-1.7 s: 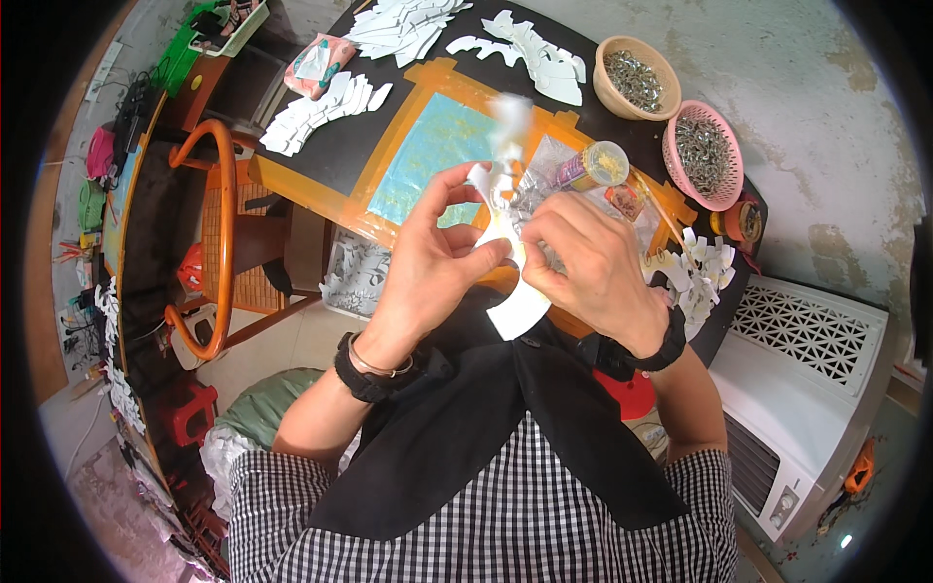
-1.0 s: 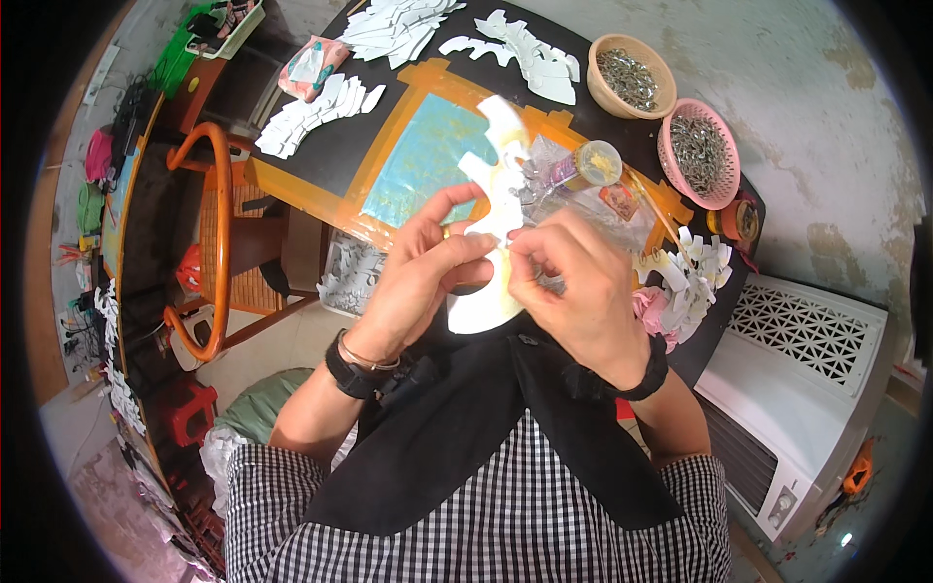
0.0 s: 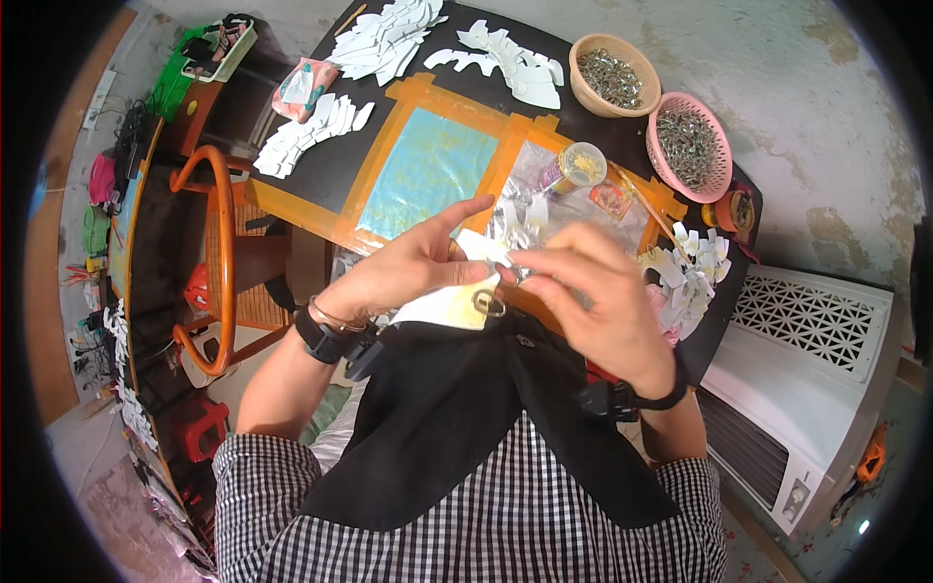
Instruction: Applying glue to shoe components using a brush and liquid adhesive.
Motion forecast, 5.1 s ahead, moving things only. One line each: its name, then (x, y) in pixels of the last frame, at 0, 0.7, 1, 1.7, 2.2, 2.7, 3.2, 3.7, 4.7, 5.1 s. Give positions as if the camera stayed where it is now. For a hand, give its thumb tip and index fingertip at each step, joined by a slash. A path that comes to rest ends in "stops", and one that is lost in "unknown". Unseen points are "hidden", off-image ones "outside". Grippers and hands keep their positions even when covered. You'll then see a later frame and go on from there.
white scalloped shoe piece with metal rings: (490, 255) (508, 252) (525, 256) (526, 255) (526, 256) (523, 255) (524, 252) (524, 248) (532, 246) (528, 239)
left hand: (490, 268)/(494, 201) (491, 237)/(507, 210) (510, 264)/(514, 252) (517, 261)/(513, 252) (513, 259)/(512, 251) (514, 259)/(511, 251) (514, 257)/(510, 249) (512, 258)/(509, 249) (517, 288)/(525, 252) (511, 277)/(527, 251)
right hand: (531, 283)/(523, 262) (527, 258)/(529, 248) (532, 261)/(530, 249) (532, 257)/(530, 247) (532, 258)/(528, 251) (528, 256)/(530, 252) (528, 254)/(531, 249) (533, 253)/(538, 248) (560, 241)/(557, 229) (550, 279)/(537, 249)

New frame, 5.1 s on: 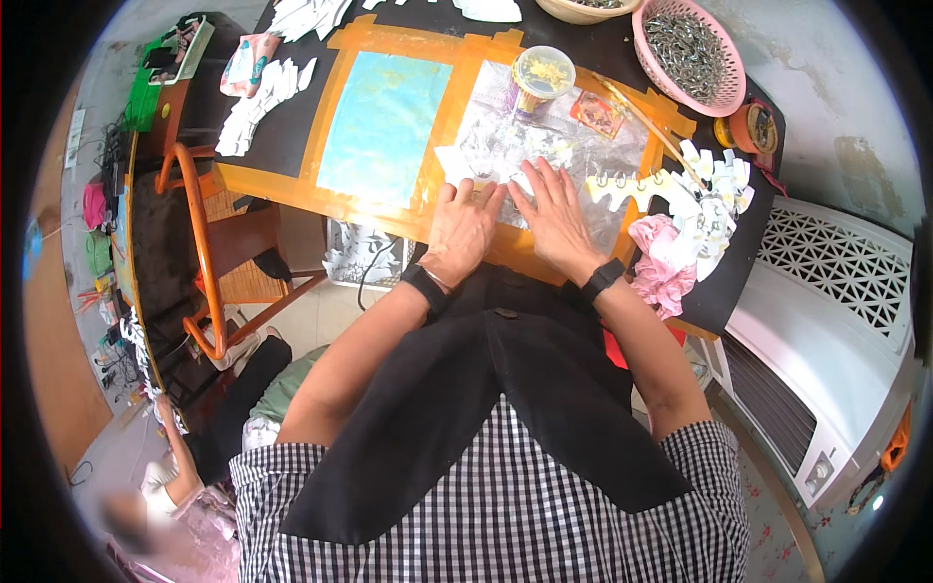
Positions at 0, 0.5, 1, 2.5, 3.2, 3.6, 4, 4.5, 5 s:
white scalloped shoe piece with metal rings: (499, 172) (499, 178) (499, 178) (512, 192) stops
long wooden glue brush: (652, 128) (652, 128) (652, 128) (656, 125) (688, 161) (701, 175) (703, 165) (624, 83) (640, 80)
round clear plastic glue jar lid: (545, 71) (545, 71) (545, 71) (545, 71) (538, 73) (541, 74) (543, 68) (534, 47) (536, 50)
left hand: (488, 217)/(502, 186) (489, 217)/(499, 185) (498, 217)/(504, 190) (486, 205)/(491, 184) (533, 115)/(522, 31) (536, 110)/(553, 43) (551, 98)/(541, 38) (544, 61)/(533, 45) (547, 60)/(537, 49)
right hand: (534, 215)/(516, 182) (550, 212)/(512, 184) (564, 209)/(556, 188) (681, 160)/(679, 150) (688, 196)/(679, 164) (703, 187)/(689, 160) (705, 167)/(687, 146) (609, 80)/(599, 82) (626, 75)/(613, 79)

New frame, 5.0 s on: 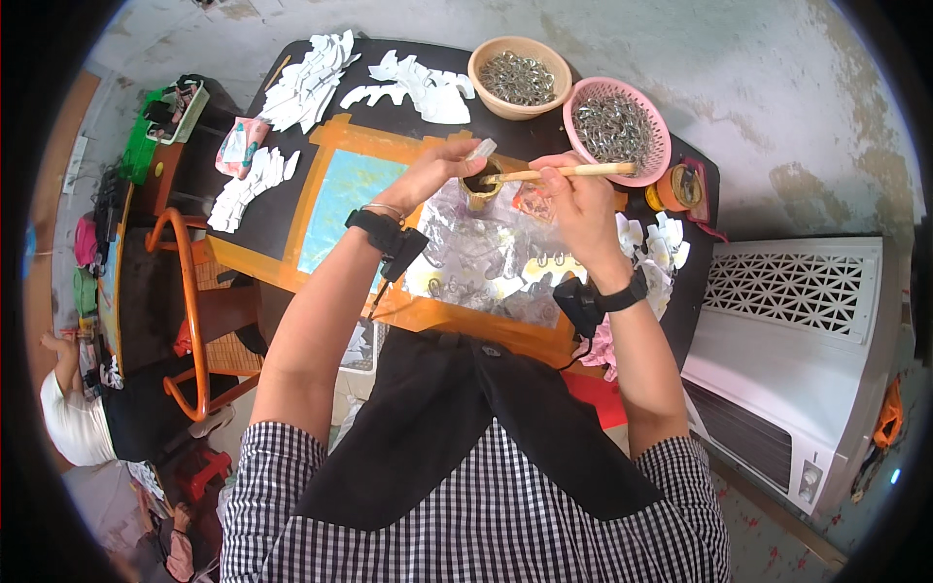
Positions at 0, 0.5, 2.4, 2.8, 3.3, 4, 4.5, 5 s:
long wooden glue brush: (557, 172) (586, 218) (562, 294) (556, 290) (553, 290) (595, 275) (582, 232) (588, 239)
round clear plastic glue jar lid: (481, 150) (480, 163) (482, 176) stops
left hand: (487, 161)/(482, 149) (490, 184)/(480, 150) (469, 279)/(469, 259) (470, 278)/(469, 258) (467, 286)/(468, 254) (456, 305)/(484, 263) (470, 309)/(494, 274) (470, 318)/(491, 282)
right hand: (545, 170)/(537, 173) (577, 217)/(566, 209) (573, 286)/(557, 286) (564, 283)/(550, 283) (559, 285)/(548, 281) (616, 270)/(597, 266) (609, 240)/(592, 237) (588, 248)/(567, 254)

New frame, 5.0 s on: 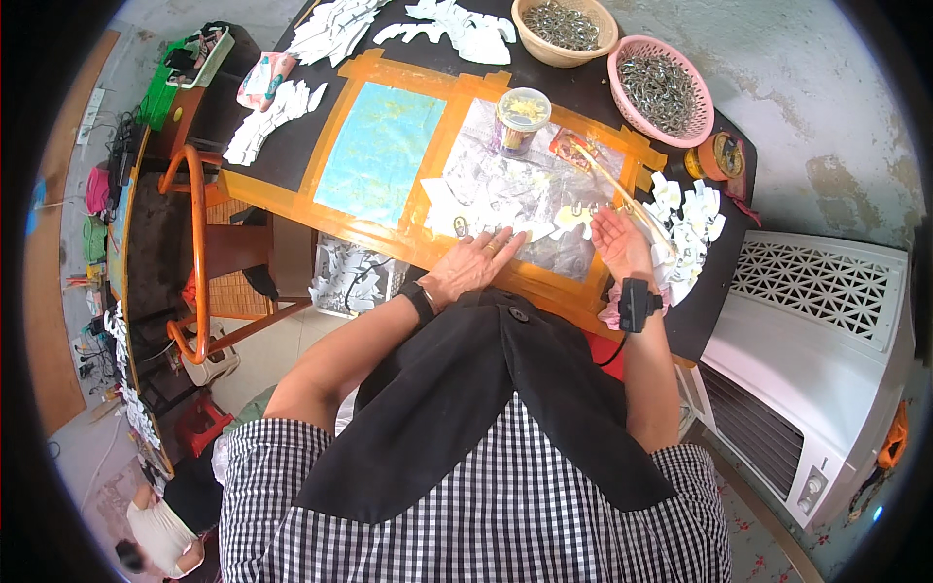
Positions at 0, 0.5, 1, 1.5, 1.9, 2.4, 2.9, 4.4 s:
white scalloped shoe piece with metal rings: (488, 213) (487, 213) (487, 218) (487, 213) (478, 221) (440, 175) (366, 178) (427, 131)
left hand: (493, 266)/(519, 229) (499, 253)/(529, 211) (468, 215)/(456, 175) (445, 214)/(430, 204) (457, 233)/(463, 226) (433, 210)/(431, 174) (379, 226)/(379, 181) (406, 159)/(419, 105)
right hand: (621, 208)/(598, 211) (567, 222)/(559, 222) (532, 229)/(531, 217) (515, 224)/(519, 210) (499, 223)/(497, 211) (491, 197)/(470, 202) (393, 216)/(360, 188) (468, 186)/(448, 146)

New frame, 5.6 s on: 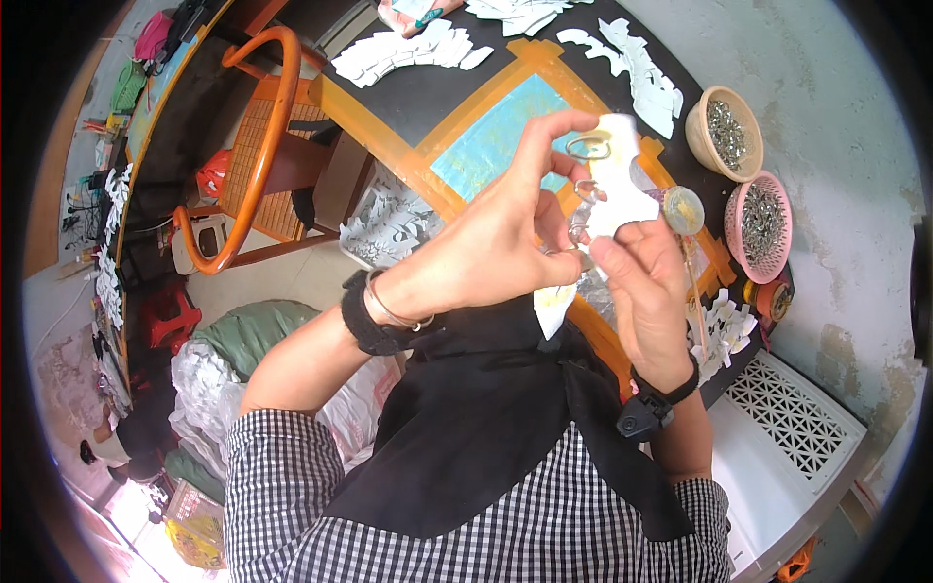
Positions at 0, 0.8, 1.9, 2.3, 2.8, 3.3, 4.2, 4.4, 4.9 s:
white scalloped shoe piece with metal rings: (605, 219) (650, 246) (643, 256) (599, 211) (602, 204) (604, 208) (589, 174) (591, 170) (604, 179)
left hand: (568, 260)/(587, 127) (605, 270)/(608, 181) (569, 142)/(558, 146) (609, 223)/(617, 217) (622, 253)/(615, 221) (631, 253)/(622, 204) (607, 237)/(587, 188) (612, 236)/(586, 181) (608, 245)/(588, 181)
right hand: (604, 236)/(608, 194) (636, 262)/(653, 223) (664, 243)/(650, 242) (653, 244)/(643, 238) (645, 263)/(647, 259) (642, 265)/(642, 262) (634, 252)/(643, 239) (633, 250)/(644, 232) (618, 240)/(620, 231)

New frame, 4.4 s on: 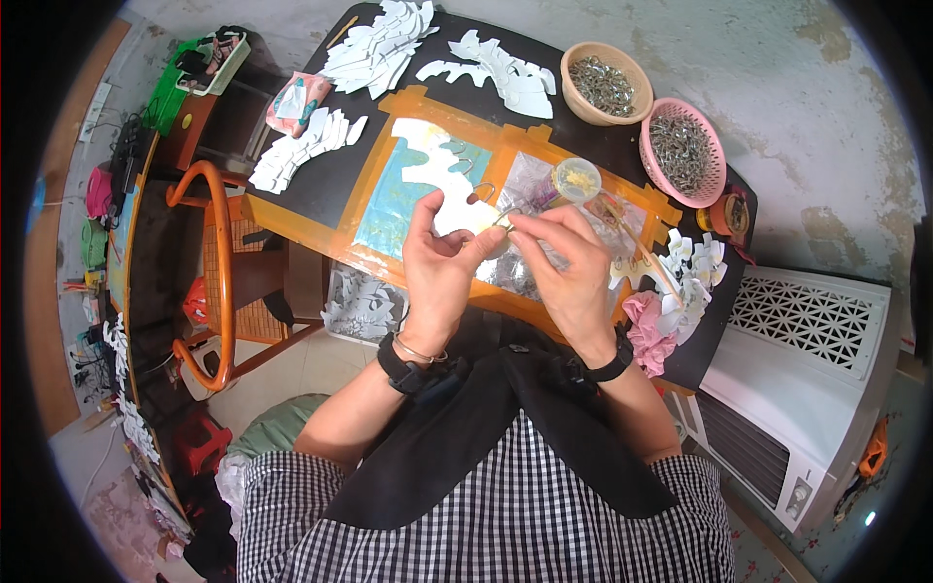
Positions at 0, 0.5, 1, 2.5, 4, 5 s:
white scalloped shoe piece with metal rings: (450, 189) (474, 189) (493, 251) stops
left hand: (498, 236)/(459, 199) (501, 245)/(462, 198) (484, 260)/(483, 226) (509, 269)/(510, 265) stops
right hand: (517, 239)/(518, 220) (512, 235)/(512, 226) (519, 263)/(522, 264) (525, 267)/(518, 259) (527, 279)/(524, 276) (529, 285)/(525, 283)

